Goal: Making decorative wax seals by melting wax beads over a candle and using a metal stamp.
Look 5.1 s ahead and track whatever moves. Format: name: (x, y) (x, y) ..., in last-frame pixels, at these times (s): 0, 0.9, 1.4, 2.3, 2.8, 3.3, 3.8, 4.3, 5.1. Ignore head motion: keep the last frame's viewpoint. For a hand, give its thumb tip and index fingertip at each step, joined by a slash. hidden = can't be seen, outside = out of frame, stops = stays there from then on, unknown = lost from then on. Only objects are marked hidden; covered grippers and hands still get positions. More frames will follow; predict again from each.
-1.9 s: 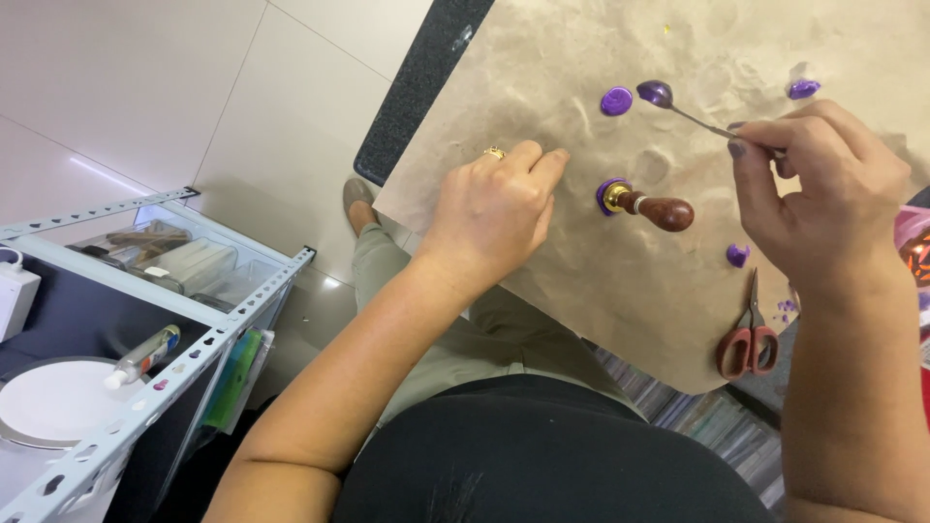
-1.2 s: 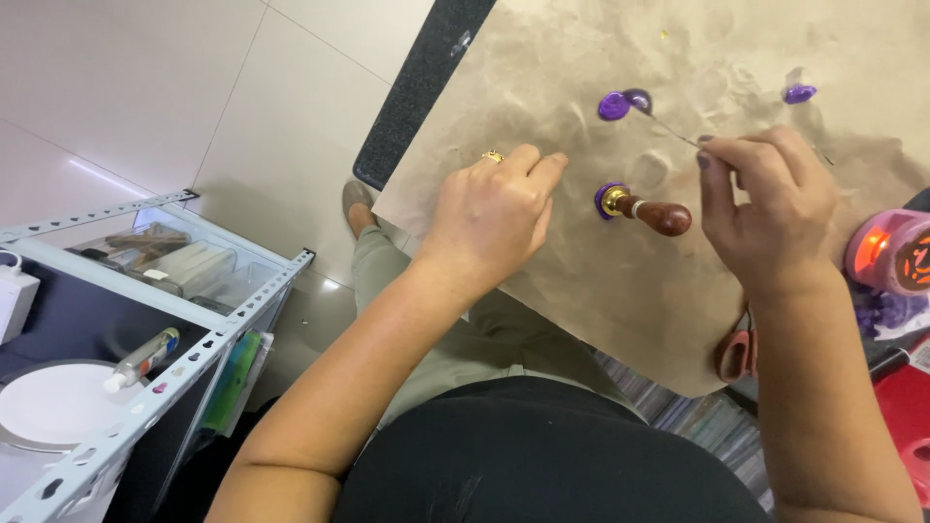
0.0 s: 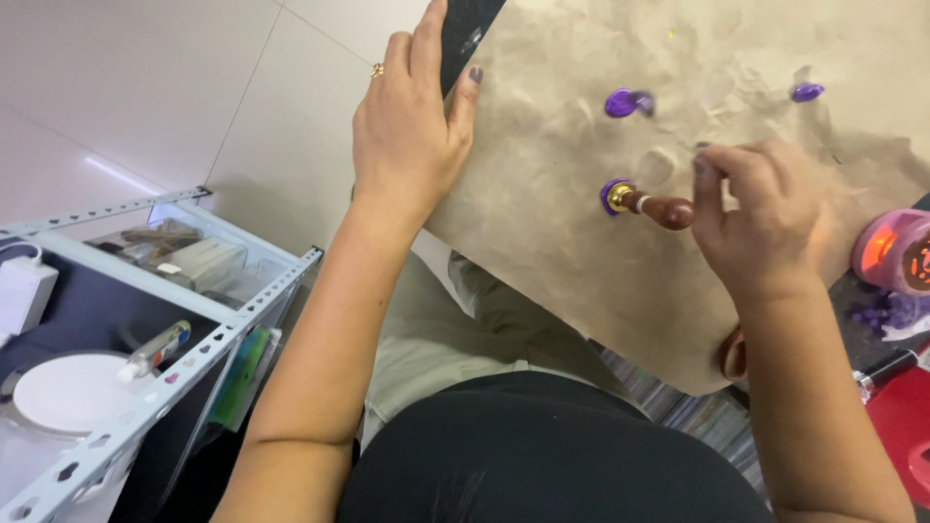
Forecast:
metal wax melting spoon: (674, 131) (677, 133) (688, 129) (663, 148) (927, 313) (901, 290) (902, 304) stops
red-handled scissors: (734, 352) (734, 352) (734, 352) (734, 352) (734, 352) (734, 352) (734, 352) (739, 343) (747, 329)
left hand: (469, 73)/(439, 3) (477, 80)/(437, 4) (482, 82)/(445, 8) (488, 87)/(454, 1) (486, 84)/(461, 4) (486, 81)/(467, 3) (488, 81)/(467, 6) (486, 81)/(467, 8) (724, 277)/(793, 268)
right hand: (706, 156)/(707, 158) (719, 158)/(706, 155) (727, 154)/(709, 149) (694, 177)/(682, 157) (902, 336)/(927, 310) (862, 317)/(889, 302) outside (767, 263)/(768, 259) (760, 371)/(783, 357)

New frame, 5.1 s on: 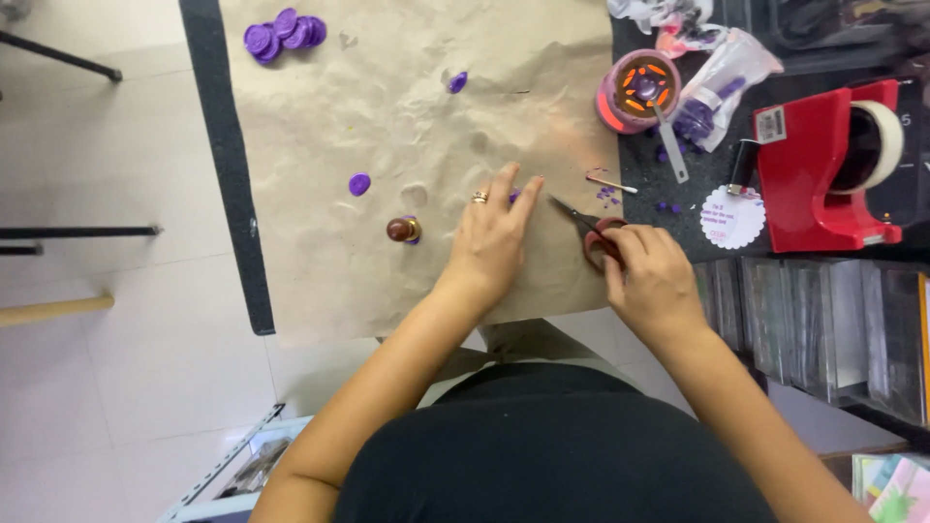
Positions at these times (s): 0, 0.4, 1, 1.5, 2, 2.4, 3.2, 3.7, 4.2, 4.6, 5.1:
red-handled scissors: (591, 230) (601, 254) (581, 254) (583, 254) (592, 256) (592, 254) (596, 249) (594, 244) (592, 244) (588, 245) (569, 231)
purple wax scrap: (514, 196) (545, 195) (543, 206) (546, 211) (547, 224) (548, 227) (549, 212) (546, 196) (545, 204) (540, 207) (531, 196)
left hand: (511, 221)/(536, 182) (536, 197)/(541, 188) (542, 207)/(541, 202) (546, 215)/(546, 187) (544, 228)/(556, 208) (546, 235)/(556, 210) (547, 213)/(551, 201) (540, 202)/(540, 202) (536, 212)/(539, 213) (536, 215)/(537, 217) (524, 197)/(525, 198)
right hand: (608, 255)/(606, 235) (601, 286)/(604, 239) (583, 271)/(576, 242) (585, 269)/(578, 244) (601, 271)/(592, 250) (601, 271)/(591, 248) (613, 259)/(595, 247) (596, 270)/(593, 234) (593, 258)/(586, 234) (588, 261)/(581, 237) (594, 228)/(593, 226)

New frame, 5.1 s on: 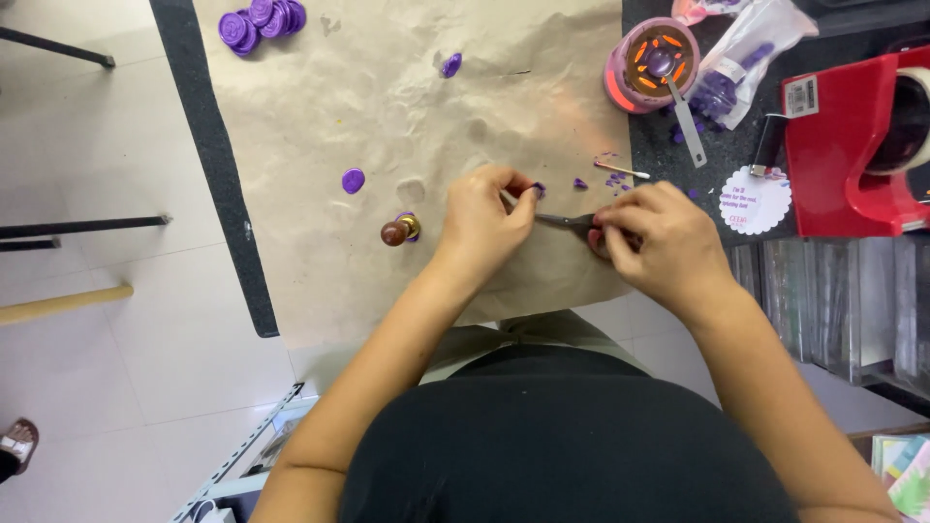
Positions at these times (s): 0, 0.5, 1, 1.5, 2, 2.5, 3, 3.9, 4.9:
wood-handled brass stamp: (398, 230) (398, 230) (398, 230) (398, 230) (398, 230) (398, 230) (398, 230) (397, 234) (441, 178)
red-handled scissors: (578, 224) (598, 230) stops
purple wax scrap: (536, 190) (667, 59) (663, 61) (663, 61) (663, 61) (663, 61) (663, 61) hidden hidden
small purple wax fragment: (580, 183) (628, 136) (687, 78) hidden hidden hidden hidden hidden hidden
left hand: (529, 192)/(530, 192) (662, 68)/(661, 76) (623, 60)/(641, 44) (522, 198)/(531, 167) (536, 198)/(533, 200) (627, 104)/(614, 111) (634, 92)/(652, 71) (379, 259)/(362, 252) (377, 259)/(362, 266)
right hand: (605, 223)/(604, 221) (595, 184)/(605, 187) (692, 83)/(693, 81) (703, 45)/(684, 34) (699, 59)/(676, 48) (757, 70)/(742, 8) (788, 121)/(785, 72) (389, 250)/(375, 228) (427, 189)/(421, 180)

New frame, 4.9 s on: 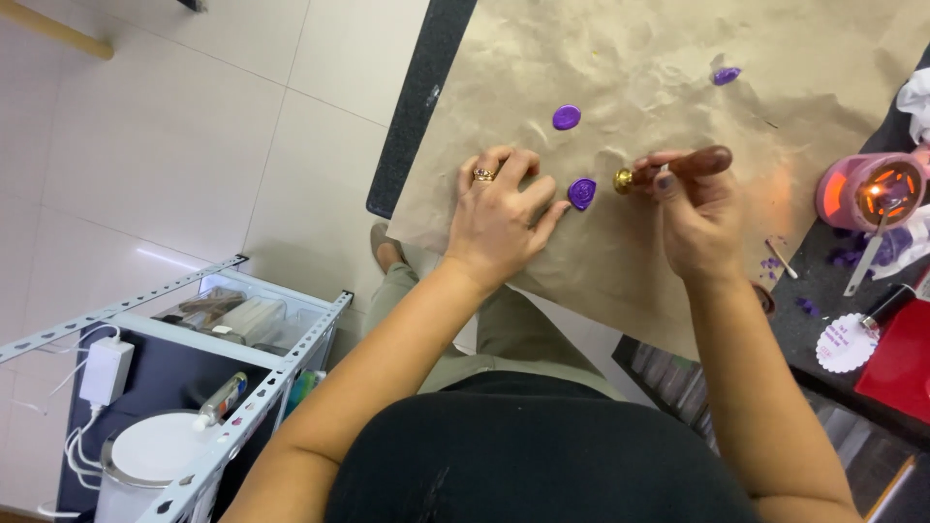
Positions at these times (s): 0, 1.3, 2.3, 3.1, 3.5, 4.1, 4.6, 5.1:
wood-handled brass stamp: (671, 170) (597, 104) stops
left hand: (564, 205)/(540, 202) (566, 146)/(532, 71) stops
right hand: (659, 172)/(653, 159) (589, 110)/(587, 89) (587, 113)/(585, 96) stops

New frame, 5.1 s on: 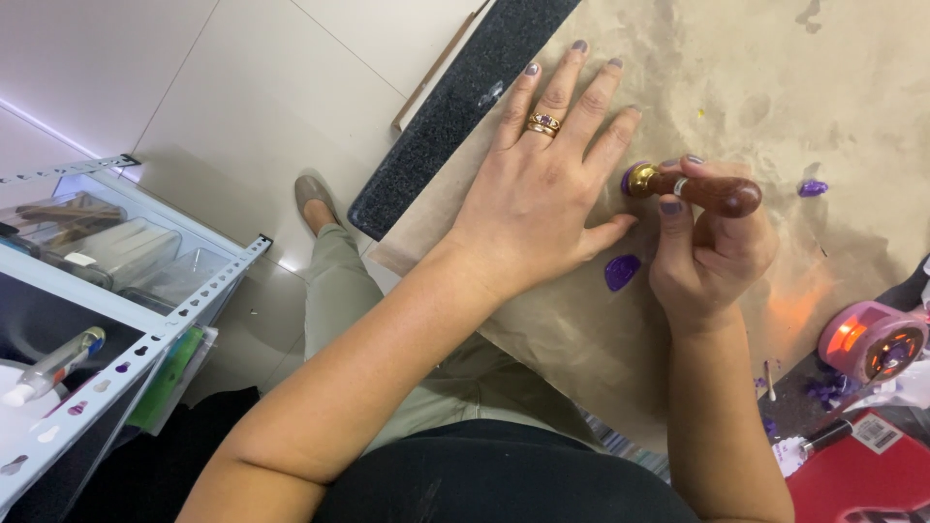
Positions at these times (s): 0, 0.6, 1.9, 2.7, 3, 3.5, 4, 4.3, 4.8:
left hand: (632, 220)/(633, 113) (631, 220)/(632, 113) (638, 220)/(636, 117) (622, 235)/(645, 111) (620, 223)/(662, 114) (595, 194)/(650, 115) (582, 173)/(640, 104) (582, 154)/(641, 86) (588, 150)/(639, 78)
right hand: (675, 192)/(688, 170) (675, 194)/(688, 170) (670, 193)/(688, 171) (646, 224)/(727, 160) (742, 244)/(818, 148) (809, 196)/(826, 141) (761, 177)/(782, 131) (755, 178)/(772, 136) (742, 190)/(752, 156)

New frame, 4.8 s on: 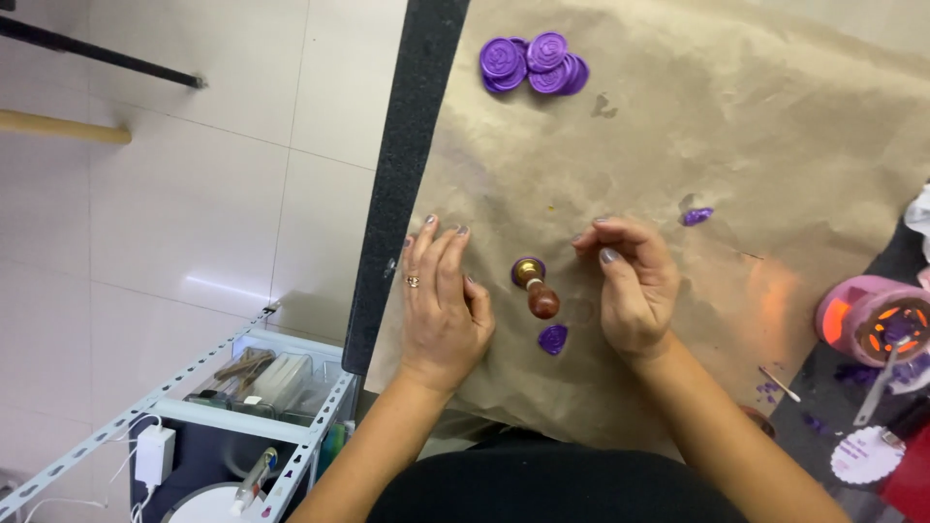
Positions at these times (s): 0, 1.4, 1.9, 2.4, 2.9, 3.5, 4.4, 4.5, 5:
purple stamped wax seal: (552, 338) (552, 338) (552, 338) (552, 338) hidden hidden hidden (584, 385) (676, 397)
left hand: (461, 280)/(464, 230) (523, 389)/(512, 347) (527, 386)/(511, 343) (525, 389)/(518, 348) (526, 381)/(516, 334) (532, 380)/(520, 327) (536, 386)/(538, 331) (538, 388)/(539, 332) (659, 417)/(651, 379)
right hand: (607, 254)/(603, 225) (579, 353)/(550, 334) (582, 346)/(529, 309) (582, 358)/(543, 336) (535, 321)/(517, 312) (546, 338)/(538, 340) (582, 367)/(583, 376) (586, 384)/(593, 388) (684, 409)/(689, 389)

